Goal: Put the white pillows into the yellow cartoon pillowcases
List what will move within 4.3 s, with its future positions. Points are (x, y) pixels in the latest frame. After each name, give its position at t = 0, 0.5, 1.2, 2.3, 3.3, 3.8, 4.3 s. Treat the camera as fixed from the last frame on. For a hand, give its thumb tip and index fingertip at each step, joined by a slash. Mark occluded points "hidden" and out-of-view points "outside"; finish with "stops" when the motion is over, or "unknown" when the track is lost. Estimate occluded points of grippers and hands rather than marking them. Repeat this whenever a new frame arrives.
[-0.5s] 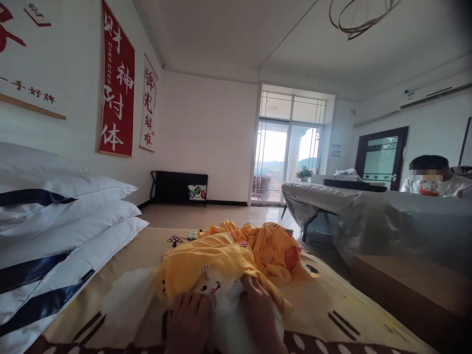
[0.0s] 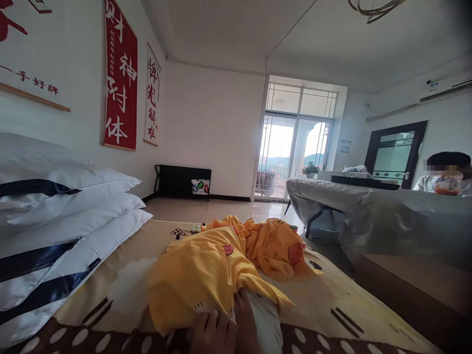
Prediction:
yellow cartoon pillowcase: (205, 272) (210, 277) (205, 271) (191, 270) (149, 260) (152, 256) (146, 260)
white pillow: (260, 323) (254, 333) (235, 339) (242, 326) (209, 288) (203, 293) (198, 282)
right hand: (226, 297)/(216, 290) (200, 316)/(190, 308) (262, 278)/(262, 274) (224, 248)/(223, 255) unknown

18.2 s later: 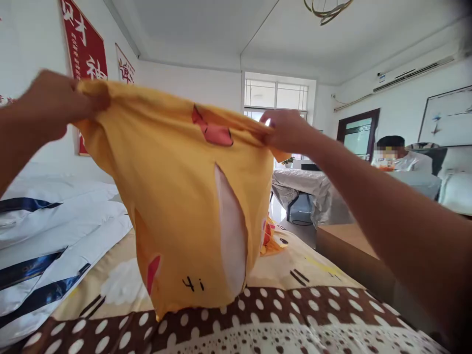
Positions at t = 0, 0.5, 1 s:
yellow cartoon pillowcase: (190, 192) (183, 176) (178, 189)
white pillow: (232, 231) (237, 226) (195, 227)

